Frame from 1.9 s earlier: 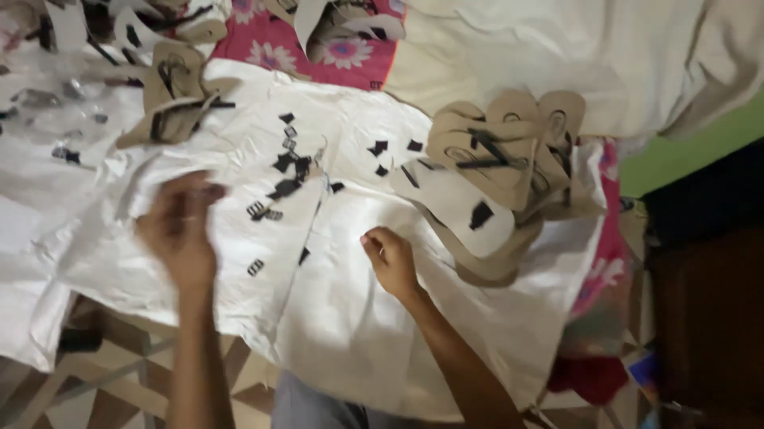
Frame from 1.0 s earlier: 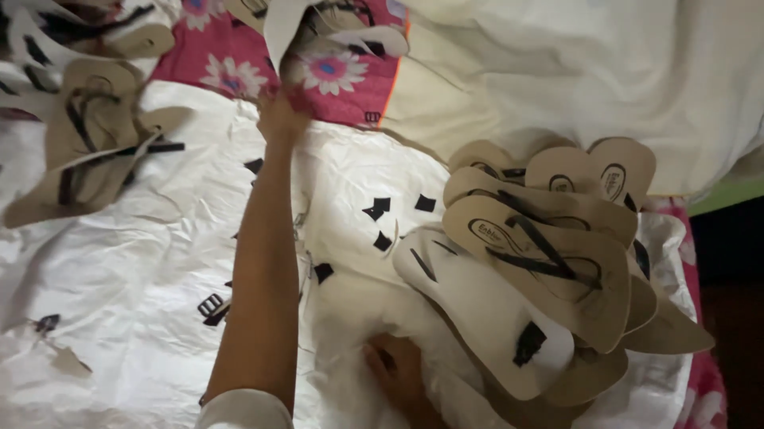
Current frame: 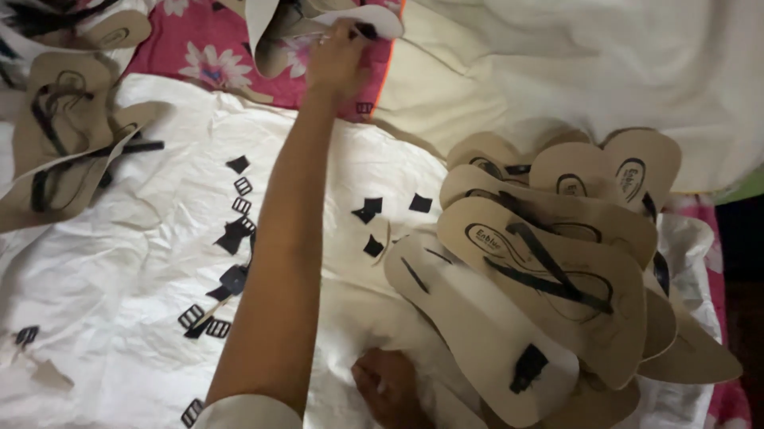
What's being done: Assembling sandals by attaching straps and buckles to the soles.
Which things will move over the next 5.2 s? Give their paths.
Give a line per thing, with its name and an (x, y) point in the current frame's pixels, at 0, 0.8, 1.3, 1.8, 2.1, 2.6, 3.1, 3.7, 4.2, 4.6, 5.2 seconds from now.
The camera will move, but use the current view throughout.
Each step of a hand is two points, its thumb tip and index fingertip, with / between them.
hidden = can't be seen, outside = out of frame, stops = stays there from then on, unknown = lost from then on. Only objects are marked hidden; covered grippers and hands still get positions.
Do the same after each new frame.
tan sandal sole with black strap: (66, 101) (64, 106) (134, 117) (131, 138) (142, 143) (98, 127) (165, 126) (111, 130) (87, 141) (89, 136) (114, 135)
left hand: (360, 72)/(364, 41) (52, 121)/(62, 126) (121, 160)/(113, 140) (76, 90)/(143, 112) (171, 132)/(169, 142) (35, 117)/(73, 88) (135, 110)/(155, 100) (103, 104)/(91, 94) (42, 122)/(74, 119) (53, 105)/(74, 107) (87, 119)/(86, 120)

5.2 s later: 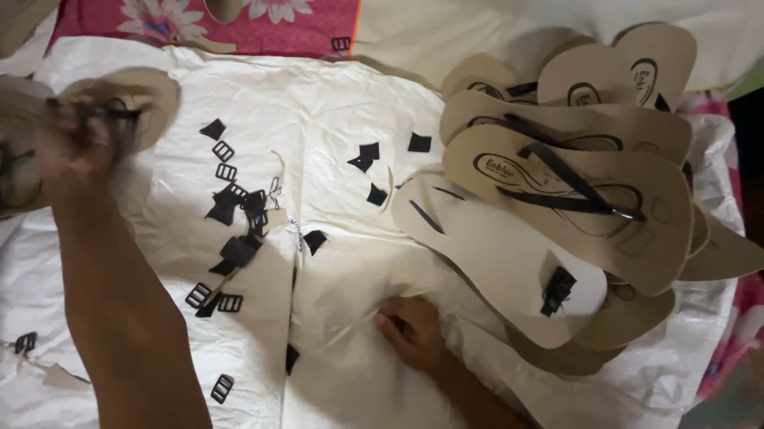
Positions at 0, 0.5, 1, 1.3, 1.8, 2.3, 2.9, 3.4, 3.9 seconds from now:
tan sandal sole with black strap: (90, 117) (63, 120) (149, 142) (365, 286) (398, 346) (390, 351) (371, 358) (366, 383) (380, 396)
left hand: (57, 105)/(56, 106) (146, 130)/(137, 113) (169, 154)/(169, 148) (352, 326)/(361, 313) (432, 401)/(440, 391) (432, 395)/(432, 394) (416, 363)/(412, 357) (423, 343)/(413, 363) (424, 364)/(425, 338)
right hand: (379, 319)/(384, 318) (381, 323)/(385, 322) (392, 326)/(393, 327) (403, 315)/(400, 317) (412, 321)/(411, 323) (420, 294)/(419, 296) (434, 340)/(423, 322) (440, 344)/(425, 327) (439, 319)/(420, 305)

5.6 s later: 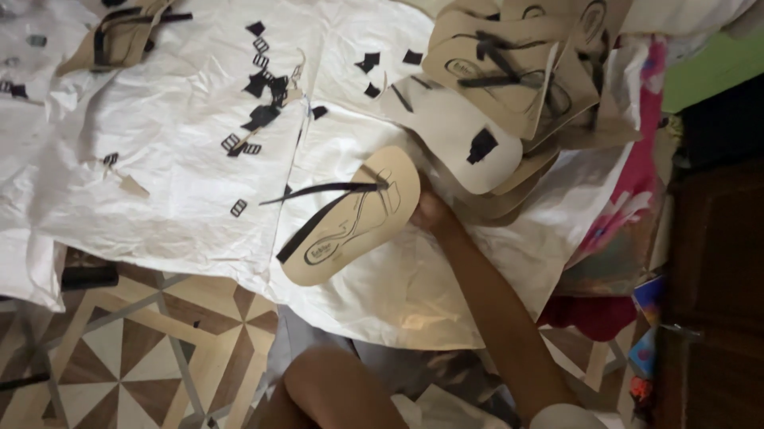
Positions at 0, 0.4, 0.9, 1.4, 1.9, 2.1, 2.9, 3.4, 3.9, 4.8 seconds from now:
tan sandal sole with black strap: (353, 217) (351, 203) (343, 204) (345, 205) (350, 202) (350, 208) (356, 205) stops
right hand: (409, 173)/(390, 169) (410, 175)/(396, 168) (405, 186)/(394, 170) stops

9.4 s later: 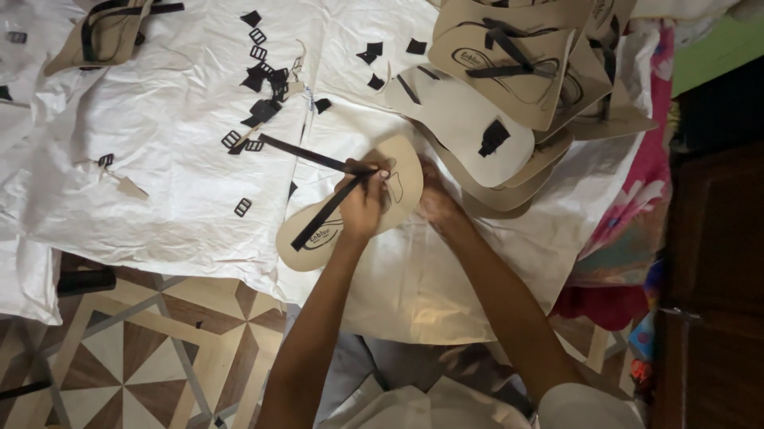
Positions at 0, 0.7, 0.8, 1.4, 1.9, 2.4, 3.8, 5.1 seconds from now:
tan sandal sole with black strap: (351, 203) (349, 203) (346, 199) (348, 195) (348, 204) (347, 204) (324, 192) (340, 190)
left hand: (382, 169)/(379, 170) (384, 171)/(379, 173) (379, 170)/(375, 171) (386, 169)/(376, 173) (386, 168)/(379, 166) (397, 170)/(386, 168) (366, 177)/(372, 168) (388, 191)/(380, 172)
right hand: (398, 170)/(391, 160) (399, 173)/(391, 159) (400, 172)/(390, 157) (413, 173)/(394, 161) (405, 176)/(391, 157) (405, 179)/(395, 160) (415, 185)/(409, 181) (261, 37)/(254, 33)

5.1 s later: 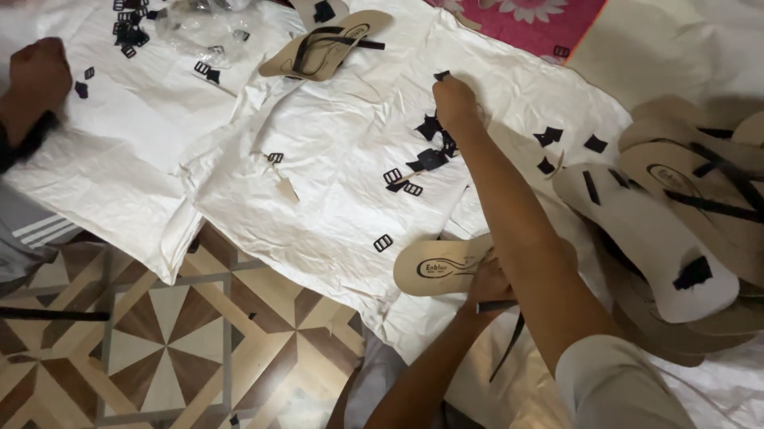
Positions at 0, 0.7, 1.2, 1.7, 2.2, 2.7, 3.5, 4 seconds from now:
tan sandal sole with black strap: (477, 265) (462, 265) (467, 284) (467, 283) (468, 287) (466, 288) (469, 293) (461, 291)
small black slotted buckle: hidden (570, 284) (555, 289) (547, 290) (548, 294) (548, 286) stops
left hand: (531, 286)/(528, 263) (503, 268)/(504, 262) (507, 270)/(508, 266) (501, 270)/(501, 272) (497, 267)/(499, 266) (501, 270)/(505, 267) (521, 285)/(516, 280) (510, 279)/(508, 275)
right hand: (446, 101)/(441, 96) (573, 285)/(577, 278) (559, 289)/(557, 279) (549, 291)/(548, 280) (536, 302)/(546, 283) (544, 289)/(552, 282) (549, 285)/(557, 284) (542, 287)/(546, 285)

